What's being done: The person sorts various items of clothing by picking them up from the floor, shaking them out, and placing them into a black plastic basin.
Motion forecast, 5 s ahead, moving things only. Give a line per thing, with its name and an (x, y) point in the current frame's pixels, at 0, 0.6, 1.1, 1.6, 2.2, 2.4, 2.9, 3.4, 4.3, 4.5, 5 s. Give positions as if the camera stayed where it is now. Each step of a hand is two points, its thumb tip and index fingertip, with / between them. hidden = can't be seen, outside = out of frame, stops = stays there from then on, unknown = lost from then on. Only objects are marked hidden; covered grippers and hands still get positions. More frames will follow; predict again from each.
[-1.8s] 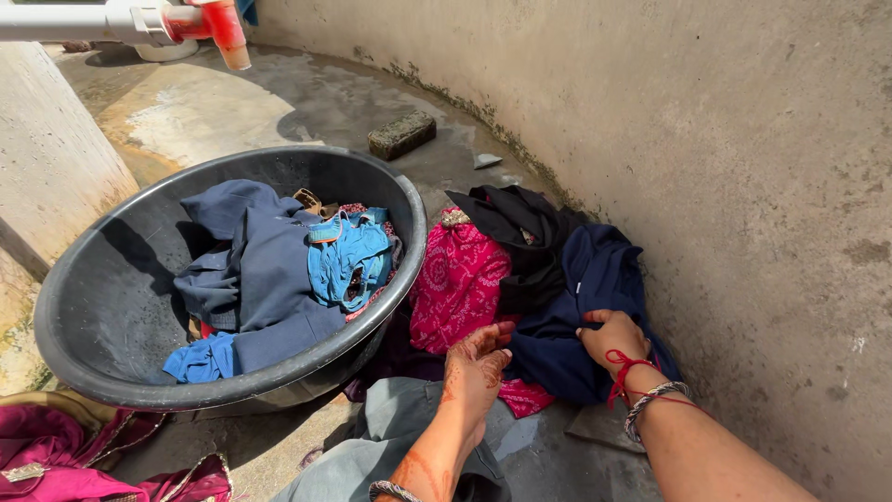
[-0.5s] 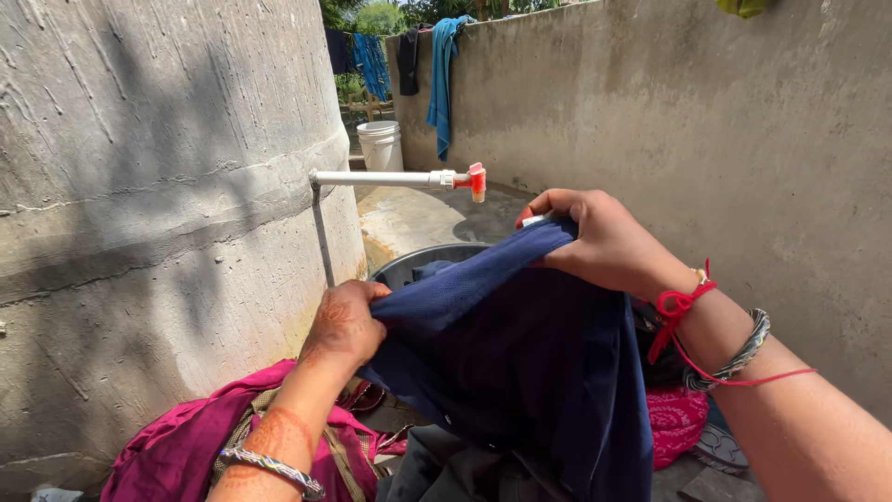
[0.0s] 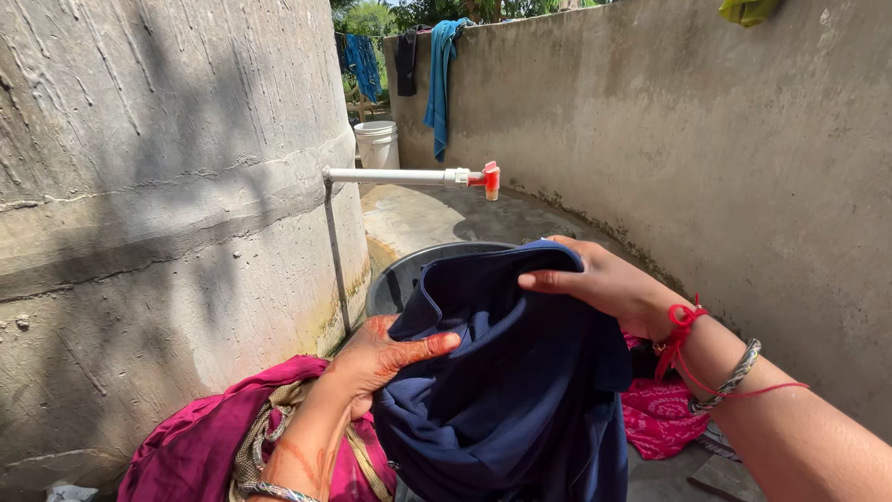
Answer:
navy blue garment: (502, 376) (483, 416) (478, 420) (473, 425) (483, 439) (496, 445) (491, 448) (481, 453) (496, 426) (479, 413) (462, 392)
left hand: (439, 347)/(440, 341) (432, 342)/(438, 327) (436, 352)/(440, 344) (447, 359)/(430, 349) (449, 354)/(449, 340) (451, 365)/(435, 353) (446, 356)/(443, 339) (421, 372)/(421, 355) (473, 346)/(488, 334) (421, 313)/(462, 318) (336, 378)/(330, 388)
right hand: (531, 281)/(526, 273) (497, 385)/(508, 360) (463, 392)/(464, 342) (438, 397)/(469, 324) (472, 397)/(485, 328) (476, 378)/(489, 353) (479, 371)/(478, 346) (450, 405)/(456, 363) (492, 363)/(487, 299) (498, 354)/(462, 309) (724, 207)/(698, 200)

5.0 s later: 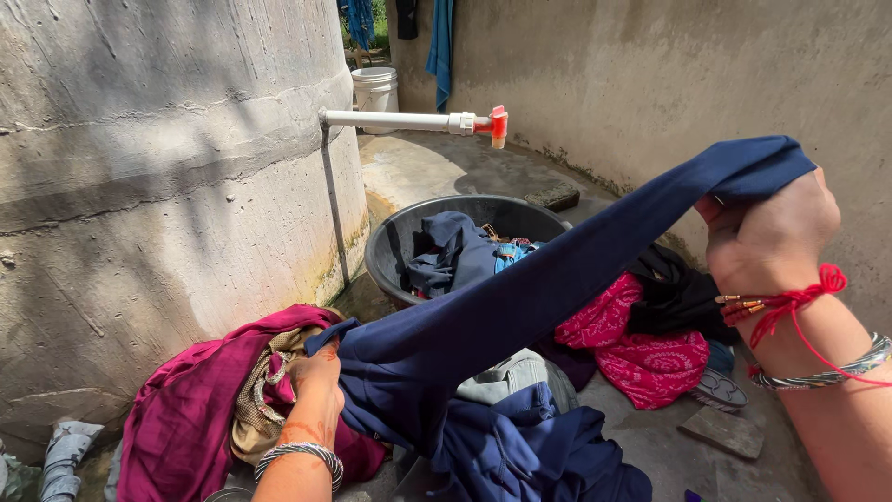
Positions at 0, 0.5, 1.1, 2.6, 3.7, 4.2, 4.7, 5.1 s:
navy blue garment: (467, 342) (490, 376) (450, 342) (496, 376) (484, 390) (483, 389) (497, 384) (489, 389)
left hand: (336, 326)/(330, 337) (490, 259)/(509, 253) (314, 202)/(314, 184) (465, 281)/(468, 261) (454, 306)/(455, 288) (454, 321)/(445, 315) (466, 334)/(459, 309) (485, 311)/(471, 271)
right hand: (771, 146)/(743, 138) (514, 311)/(491, 277) (514, 332)/(506, 314) (528, 302)/(520, 279) (485, 345)/(485, 296) (470, 327)/(462, 300) (489, 305)/(480, 291) (497, 304)/(498, 271)

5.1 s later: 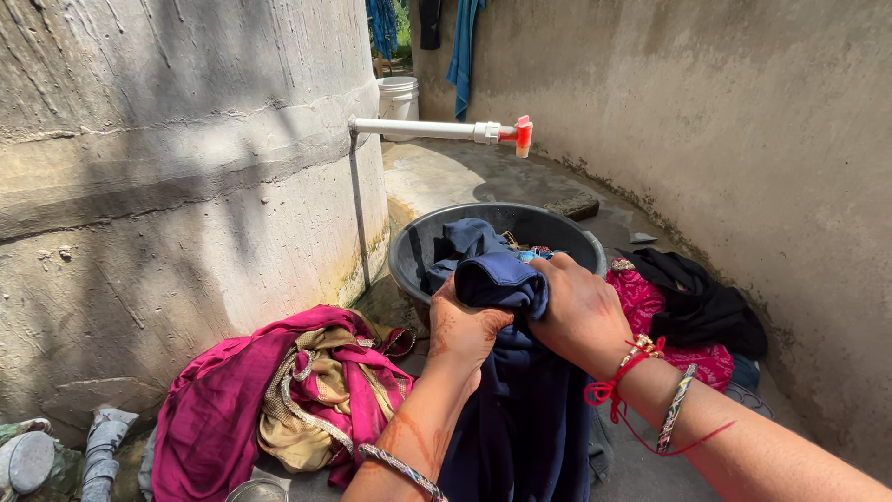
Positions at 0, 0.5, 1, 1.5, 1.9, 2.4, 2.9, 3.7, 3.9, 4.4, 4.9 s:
navy blue garment: (519, 390) (509, 398) (498, 397) (521, 395) (511, 390) (516, 385) (458, 354) (504, 295) (479, 269) (493, 172) (507, 285)
left hand: (515, 313)/(502, 274) (482, 302)/(481, 290) (479, 309)/(471, 301) (529, 329)/(524, 296) (482, 320)/(483, 295) (511, 276)/(531, 281) (418, 305)/(388, 335) (435, 202)/(469, 199) (385, 228)/(407, 216) (479, 230)/(462, 197) (533, 290)/(535, 281)
right hand: (528, 307)/(528, 275) (513, 315)/(514, 282) (492, 327)/(495, 291) (524, 295)/(509, 271) (518, 301)/(503, 296) (541, 311)/(531, 238) (745, 166)/(724, 163) (510, 368)/(511, 382) (519, 251)/(512, 260) (522, 152)/(545, 93) (608, 310)/(605, 289)

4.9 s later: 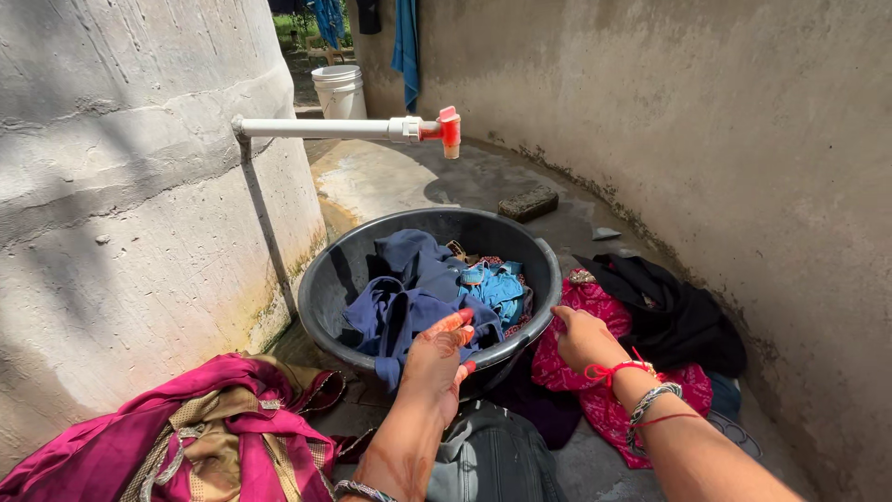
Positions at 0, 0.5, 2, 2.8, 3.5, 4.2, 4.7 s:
black button shirt: (672, 314) (672, 314) (409, 482) (324, 491) outside (408, 481) (389, 470)
left hand: (456, 326)/(462, 311) (552, 344)/(550, 317) (346, 366)/(319, 350) (194, 320)/(114, 312) (174, 306)/(219, 279) (347, 371)/(355, 359) (331, 400)/(325, 365)
right hand: (558, 334)/(555, 307) (624, 346)/(640, 319) (406, 343)/(378, 325) (428, 228)/(434, 217) outside/(380, 469) (428, 337)/(437, 336) (405, 333)/(382, 326)

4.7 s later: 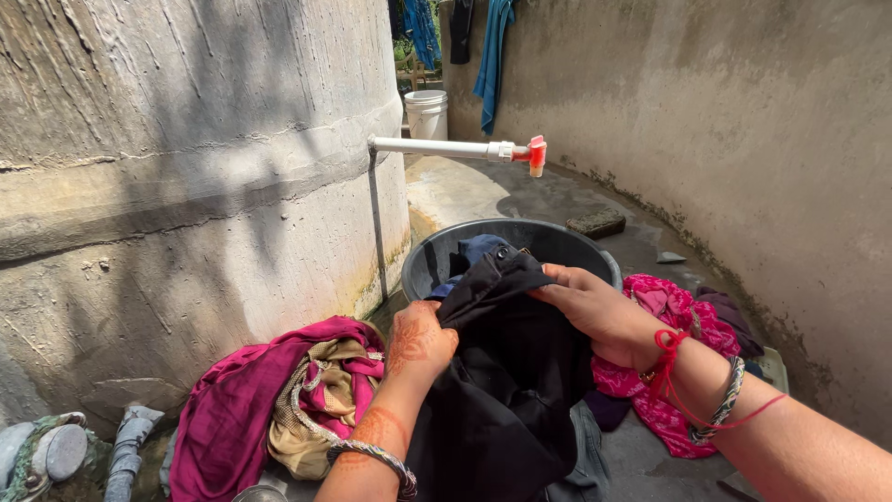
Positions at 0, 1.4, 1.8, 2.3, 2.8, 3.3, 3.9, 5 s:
black button shirt: (499, 376) (509, 384) (527, 380) (542, 396) (529, 384) (510, 373) (502, 380) (526, 354)
left hand: (449, 341)/(443, 319) (472, 301)/(467, 276) (475, 333)/(473, 303) (517, 330)/(508, 296) (497, 315)/(491, 283) (468, 313)/(479, 290) (473, 320)/(458, 309) (529, 279)/(551, 292)
right hand: (524, 283)/(503, 283) (521, 317)/(532, 282) (522, 313)/(513, 324) (531, 312)/(529, 304) (526, 315)/(532, 299) (517, 322)/(521, 299) (495, 320)/(487, 310) (532, 295)/(543, 221)

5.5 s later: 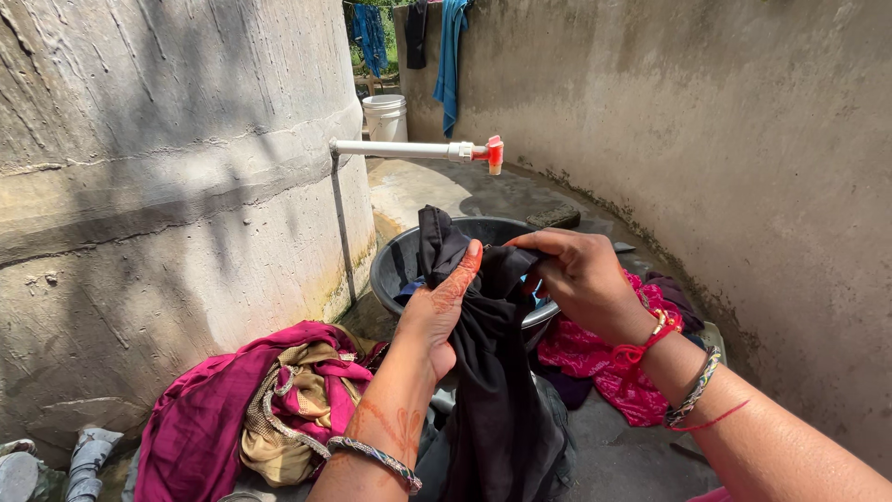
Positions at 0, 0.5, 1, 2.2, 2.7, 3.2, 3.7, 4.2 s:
black button shirt: (495, 356) (470, 376) (541, 363) (491, 395) (509, 400) (507, 404) (498, 405) (492, 404)
left hand: (474, 248)/(495, 266) (408, 287)/(370, 308) (493, 339)/(463, 325) (424, 310)/(424, 291) (473, 322)/(446, 294) (443, 310)/(440, 287) (441, 311)/(435, 290) (449, 310)/(442, 300)
right hand: (541, 268)/(510, 248) (669, 248)/(676, 233) (570, 248)/(551, 248) (483, 292)/(472, 283) (496, 294)/(489, 275) (478, 329)/(475, 311) (480, 339)/(479, 294) (478, 332)/(475, 298)

